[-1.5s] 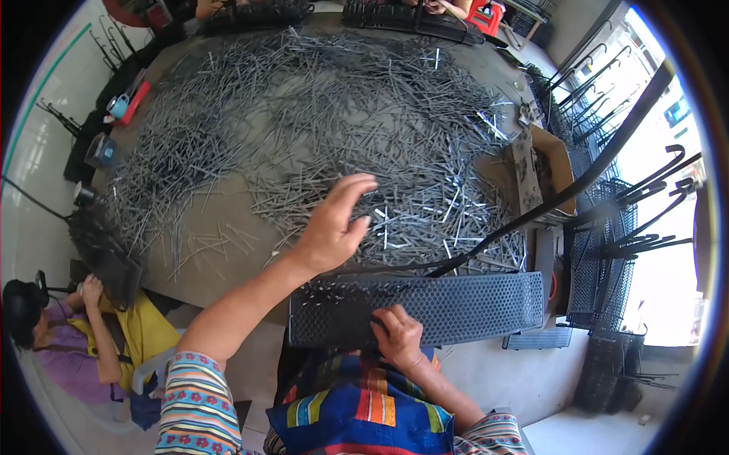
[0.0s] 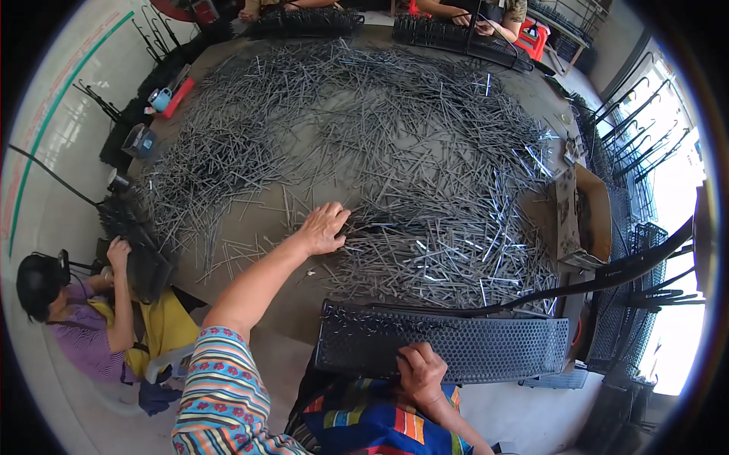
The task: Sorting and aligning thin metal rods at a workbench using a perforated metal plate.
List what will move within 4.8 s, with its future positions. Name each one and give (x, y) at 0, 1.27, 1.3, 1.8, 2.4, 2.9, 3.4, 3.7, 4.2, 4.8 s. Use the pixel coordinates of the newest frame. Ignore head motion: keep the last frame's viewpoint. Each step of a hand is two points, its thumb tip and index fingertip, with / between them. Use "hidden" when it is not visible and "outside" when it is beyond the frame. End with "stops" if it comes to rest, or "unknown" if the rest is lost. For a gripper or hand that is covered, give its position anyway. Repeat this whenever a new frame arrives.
bundle of thin metal rods: hidden (349, 230) (348, 229) (350, 214) (337, 172) (379, 174) (371, 184) (376, 193) (392, 202) (372, 219)
left hand: (342, 240)/(347, 210) (336, 243)/(338, 216) (336, 243)/(337, 216) (336, 228)/(335, 211) (343, 176)/(340, 170) (402, 194)/(386, 172) (393, 183)/(382, 173) (391, 191)/(384, 182) (422, 226)/(411, 192) (355, 189)/(356, 190)
right hand: (401, 358)/(403, 353) (399, 360)/(401, 354) (398, 360)/(401, 354) (396, 358)/(399, 353) (394, 349)/(400, 340) (423, 189)/(395, 185) (403, 189)/(390, 194) (413, 196)/(395, 198) (381, 201)/(381, 203) (402, 217)/(418, 204)

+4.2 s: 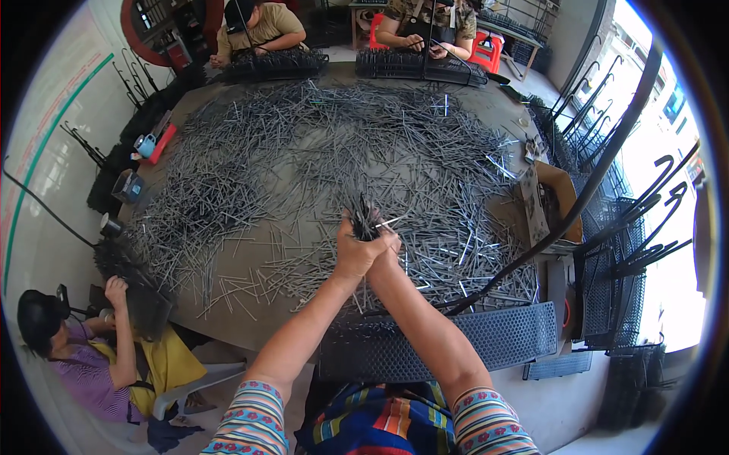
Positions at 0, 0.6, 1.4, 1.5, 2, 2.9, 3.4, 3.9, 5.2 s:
bundle of thin metal rods: (364, 223) (349, 241) (333, 229) (333, 233) (317, 234) (326, 266) (283, 299) (292, 315) (332, 345)
left hand: (392, 238)/(379, 211) (331, 217)/(332, 218) (340, 224)/(338, 225) (351, 231)/(346, 228) (316, 215)/(317, 216) (337, 270)/(336, 264) (301, 293)/(299, 293) (311, 312)/(298, 306) (351, 359)/(352, 349)
right hand: (355, 225)/(356, 227) (375, 235)/(389, 223) (349, 269)/(355, 239) (349, 269)/(355, 242) (365, 265)/(374, 240) (391, 198)/(393, 190) (282, 277)/(289, 281) (281, 290)/(284, 299) (379, 339)/(375, 331)

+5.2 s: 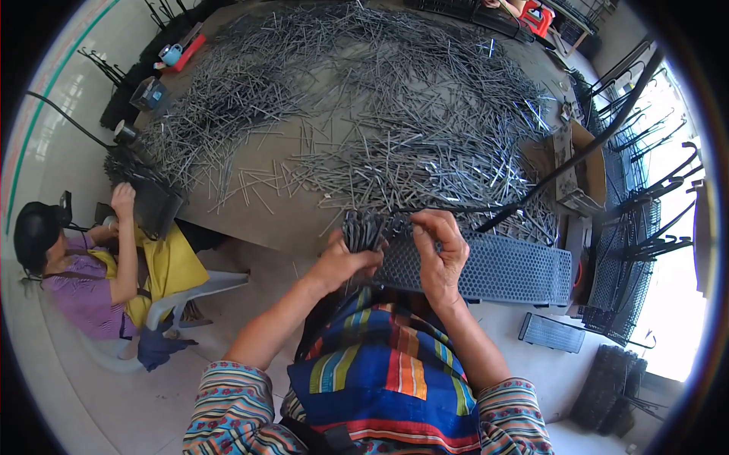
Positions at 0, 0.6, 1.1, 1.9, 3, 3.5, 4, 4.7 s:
bundle of thin metal rods: (362, 237) (406, 298) (385, 304) (379, 288) (346, 285) (332, 282) stops
left hand: (380, 254)/(382, 244) (416, 314)/(416, 311) (394, 321)/(398, 314) (397, 301)/(396, 294) (365, 290)/(364, 284) (351, 288)/(348, 280) (349, 286)/(348, 279) (354, 284)/(353, 277)
right hand: (419, 230)/(417, 220) (429, 285)/(428, 284) (446, 252)/(447, 252) (442, 246)/(442, 244) (400, 246)/(403, 239) (367, 223)/(369, 221) (357, 228)/(357, 225) (355, 258)/(355, 251)

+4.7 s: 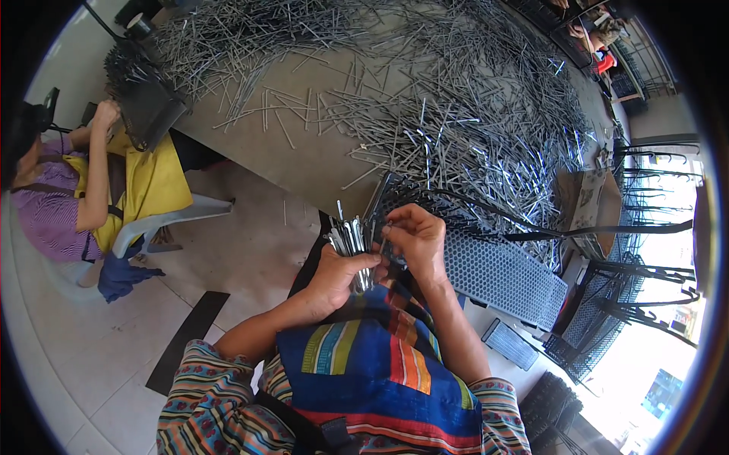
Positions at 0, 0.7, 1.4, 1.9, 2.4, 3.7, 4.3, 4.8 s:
bundle of thin metal rods: (354, 248) (356, 246) (357, 245) (350, 246) (356, 247) (365, 252) (363, 264) (361, 261)
left hand: (376, 257)/(376, 248) (375, 256)/(373, 252) (376, 253)/(376, 254) (370, 254)/(371, 249) (374, 259)/(373, 253) (385, 266)/(388, 258) (378, 282)/(380, 275) (377, 278)/(379, 275)
right hand: (386, 229)/(388, 221) (424, 200)/(426, 200) (403, 208)/(402, 201) (414, 227)/(416, 225) (427, 208)/(429, 208) (385, 249)/(389, 244) (439, 222)/(443, 221) (435, 203)/(439, 204)

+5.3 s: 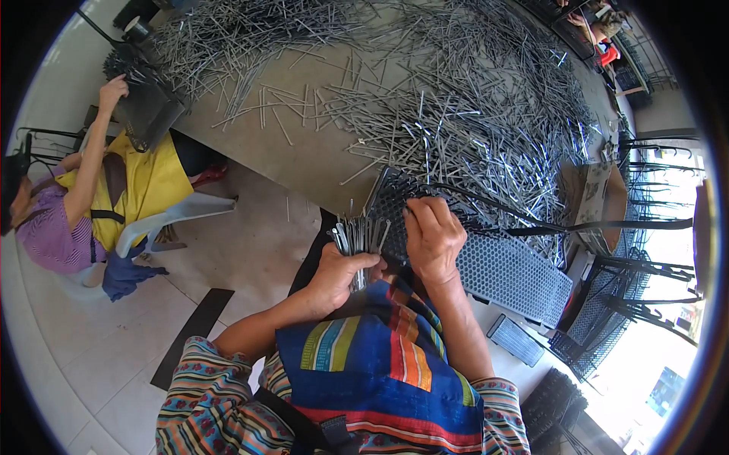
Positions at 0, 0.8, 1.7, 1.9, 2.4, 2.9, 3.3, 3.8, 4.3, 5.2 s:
bundle of thin metal rods: (360, 245) (360, 245) (365, 247) (365, 245) (366, 247) (365, 246) (368, 247) (372, 248) stops
left hand: (377, 259)/(377, 253) (379, 257)/(378, 253) (385, 261)/(386, 253) (384, 260)/(384, 250) (384, 259)/(384, 253) (388, 259)/(390, 255) (389, 262)/(389, 255) (390, 261)/(390, 254) (392, 260)/(393, 254) (396, 262)/(398, 256)
right hand: (411, 212)/(413, 203) (433, 202)/(436, 200) (434, 221)/(438, 219) (440, 208)/(445, 209) (424, 212)/(424, 207) (430, 231)/(432, 228) (448, 206)/(455, 206) (432, 216)/(433, 209) (430, 214)/(430, 204) (458, 213)/(463, 211)

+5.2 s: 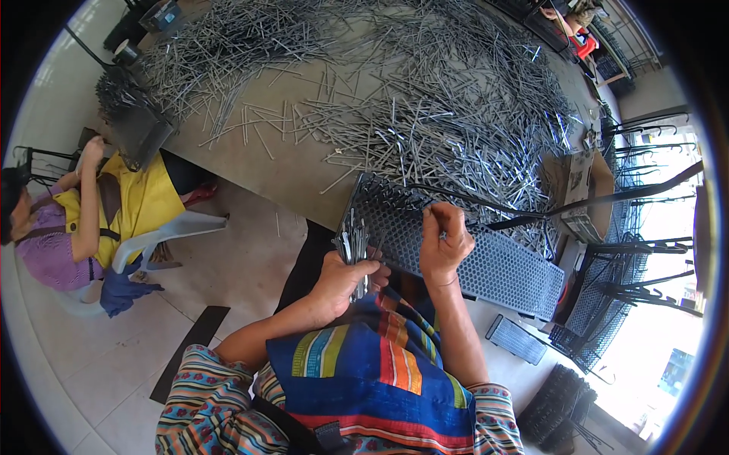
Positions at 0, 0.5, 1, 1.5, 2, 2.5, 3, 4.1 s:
bundle of thin metal rods: (354, 249) (355, 249) (357, 252) (362, 250) (369, 251) (367, 256) (360, 261) (367, 266)
left hand: (376, 262)/(378, 257) (380, 263)/(378, 259) (379, 259)/(380, 257) (382, 259)/(383, 257) (389, 260)/(392, 256) (380, 273)/(385, 265) (380, 275)/(378, 268) (386, 274)/(386, 274)
right hand: (432, 209)/(436, 207) (408, 226)/(409, 218) (446, 212)/(449, 213) (422, 217)/(423, 212) (407, 244)/(407, 241) (443, 218)/(444, 218) (448, 221)/(450, 221) (464, 229)/(465, 230)

